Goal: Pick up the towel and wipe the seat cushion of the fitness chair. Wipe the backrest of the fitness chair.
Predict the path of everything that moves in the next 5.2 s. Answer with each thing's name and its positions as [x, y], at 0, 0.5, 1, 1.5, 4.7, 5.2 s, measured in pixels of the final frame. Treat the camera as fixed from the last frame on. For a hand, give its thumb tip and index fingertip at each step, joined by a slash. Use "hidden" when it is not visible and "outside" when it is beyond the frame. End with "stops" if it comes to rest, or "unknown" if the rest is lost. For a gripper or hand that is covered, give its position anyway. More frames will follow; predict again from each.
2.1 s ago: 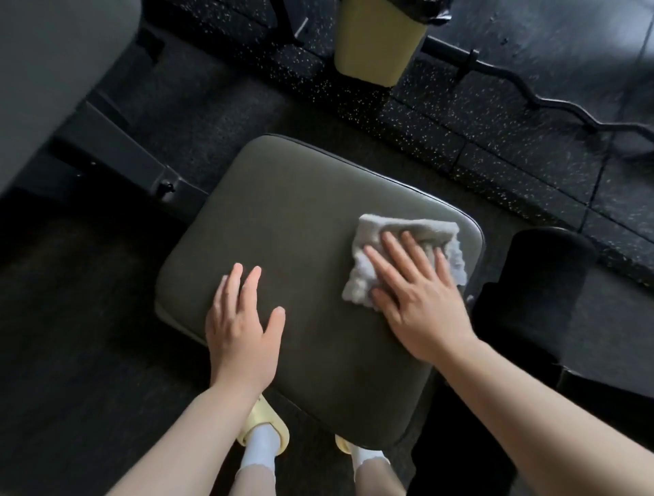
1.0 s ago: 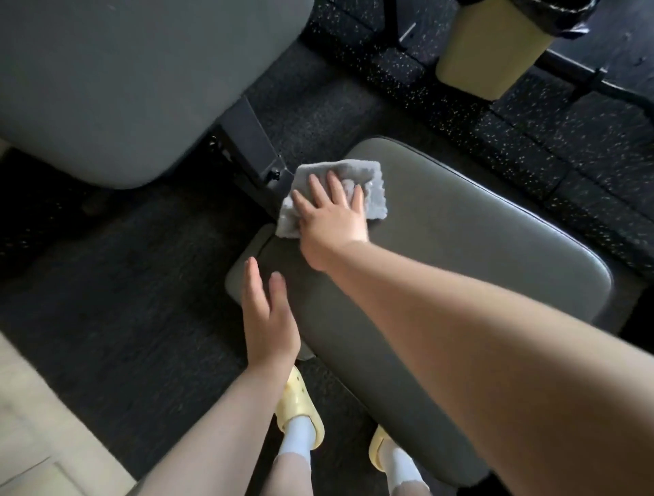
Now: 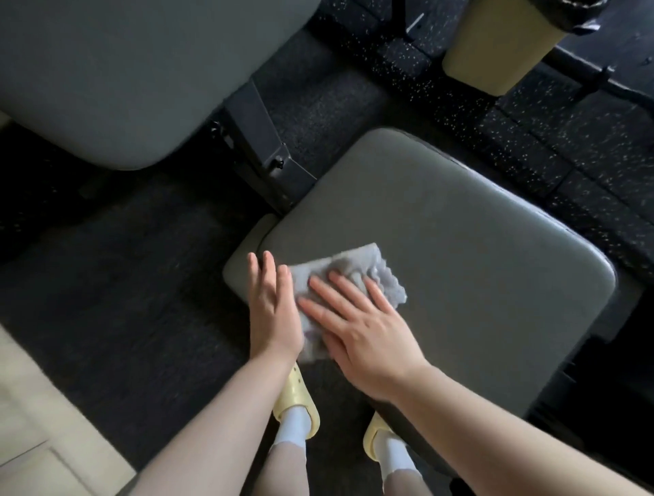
gray towel: [339, 291] [397, 365] [461, 409] [483, 379] hidden hidden
left hand: [281, 263]/[263, 244] [331, 279]/[307, 250] [336, 279]/[309, 252] [349, 275]/[319, 245] unknown
right hand: [324, 330]/[306, 293] [372, 414]/[366, 359] [431, 450]/[434, 392] [452, 407]/[451, 355] unknown

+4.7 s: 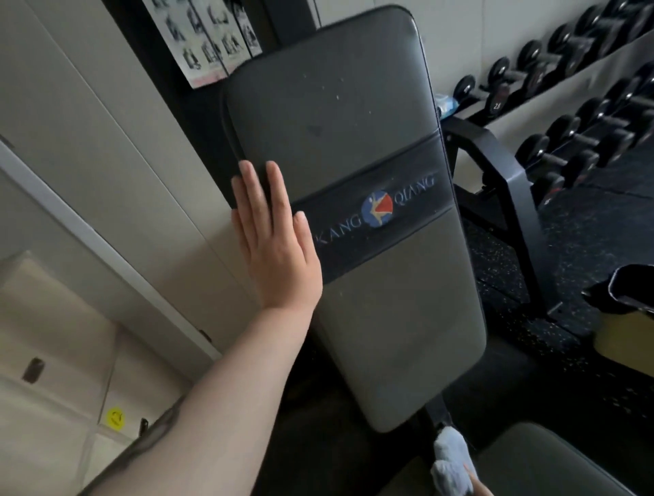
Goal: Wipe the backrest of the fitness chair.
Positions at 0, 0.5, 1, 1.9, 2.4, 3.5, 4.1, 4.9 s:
gray towel: hidden hidden [403, 109] [368, 90] [339, 117] [338, 13] [339, 24] [326, 19]

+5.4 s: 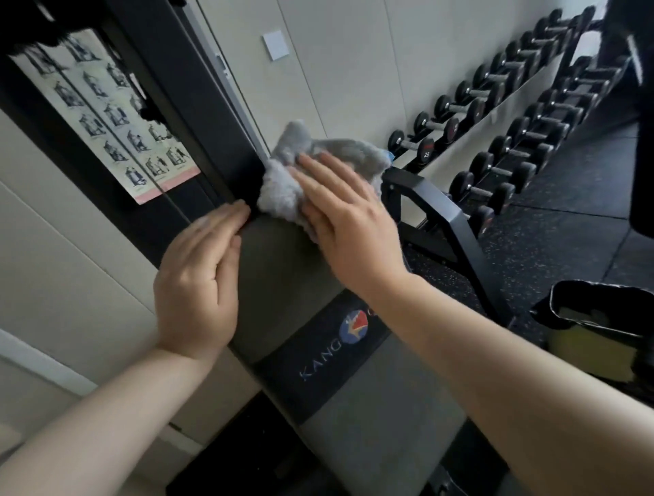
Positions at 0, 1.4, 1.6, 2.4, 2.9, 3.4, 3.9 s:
gray towel: [321, 176] [341, 247] [341, 272] [307, 319] [315, 326] [316, 330] [344, 325]
left hand: [228, 233]/[234, 210] [235, 234]/[246, 193] [257, 231]/[281, 190] [288, 247]/[322, 205] [293, 258]/[324, 212] [299, 269]/[334, 231] [299, 274]/[334, 233]
right hand: [307, 199]/[296, 169] [303, 271]/[335, 224] [307, 303]/[327, 255] [276, 355]/[283, 303] [280, 354]/[304, 304] [281, 356]/[306, 306] [319, 356]/[327, 311]

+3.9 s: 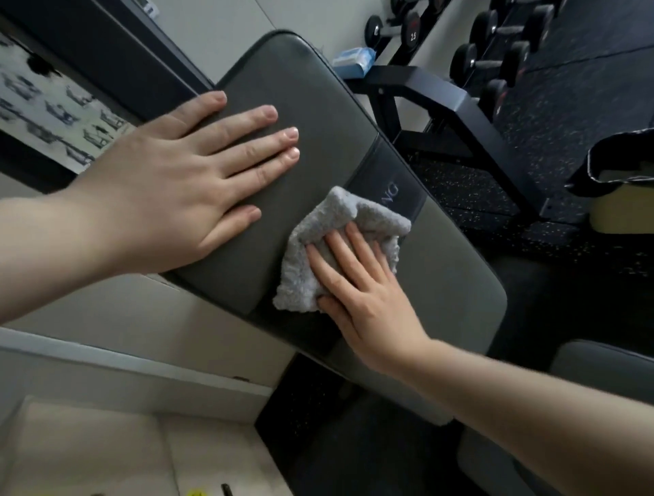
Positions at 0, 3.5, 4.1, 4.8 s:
gray towel: [340, 245] [375, 176] [357, 159] [359, 256]
left hand: [261, 197]/[291, 135] [308, 200]/[315, 139] [282, 267]/[270, 213] [297, 286]/[274, 228]
right hand: [323, 285]/[317, 235] [375, 212]/[350, 168] [360, 202]/[326, 163] [378, 284]/[338, 293]

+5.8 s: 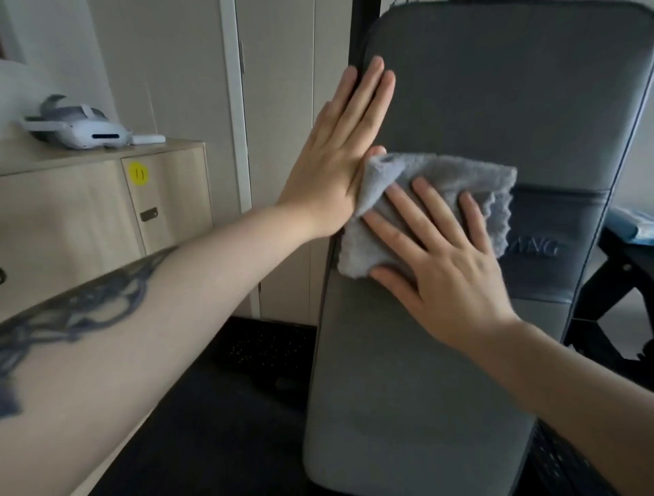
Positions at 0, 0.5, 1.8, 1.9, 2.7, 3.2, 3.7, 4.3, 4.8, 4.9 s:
gray towel: [427, 210] [436, 251] [514, 253] [494, 266] [526, 294] [445, 329] [397, 376] [406, 347] [410, 349] [407, 339]
left hand: [380, 139]/[381, 77] [364, 230]/[380, 180] [398, 257]/[401, 198] [398, 258]/[400, 197] [383, 280]/[369, 226] [373, 282]/[373, 235] [351, 318]/[355, 273] [353, 333]/[349, 280] stops
right hand: [378, 260]/[377, 202] [405, 288]/[388, 239] [474, 285]/[476, 232] [448, 300]/[452, 251] [481, 318]/[496, 273] [409, 356]/[403, 310] [392, 415]/[357, 372] [389, 382]/[360, 338] [391, 383]/[367, 340] [372, 369]/[362, 325]

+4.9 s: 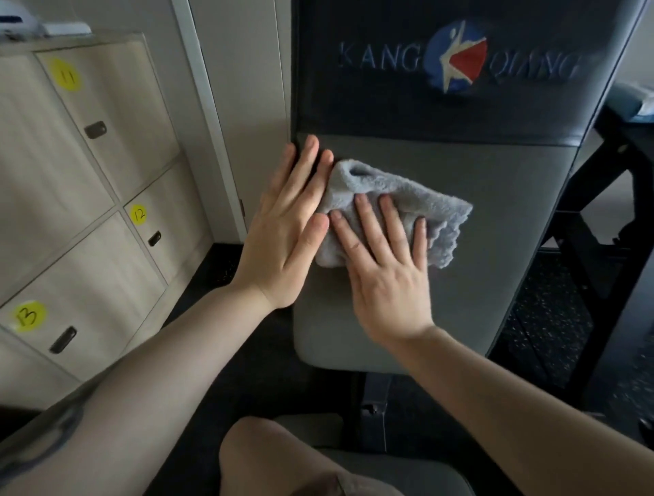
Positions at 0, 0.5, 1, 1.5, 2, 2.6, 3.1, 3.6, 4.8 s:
gray towel: [392, 215] [376, 264] [409, 233] [488, 204] [531, 33] outside outside outside outside
left hand: [328, 204]/[324, 152] [338, 213]/[321, 154] [361, 133]/[352, 64] [359, 131]/[350, 55] [365, 134]/[352, 63] [382, 0]/outside outside outside [361, 10]/outside
right hand: [356, 253]/[341, 203] [362, 297]/[329, 258] [386, 264]/[366, 224] [462, 229]/[450, 187] [459, 84]/outside [429, 11]/outside outside outside outside

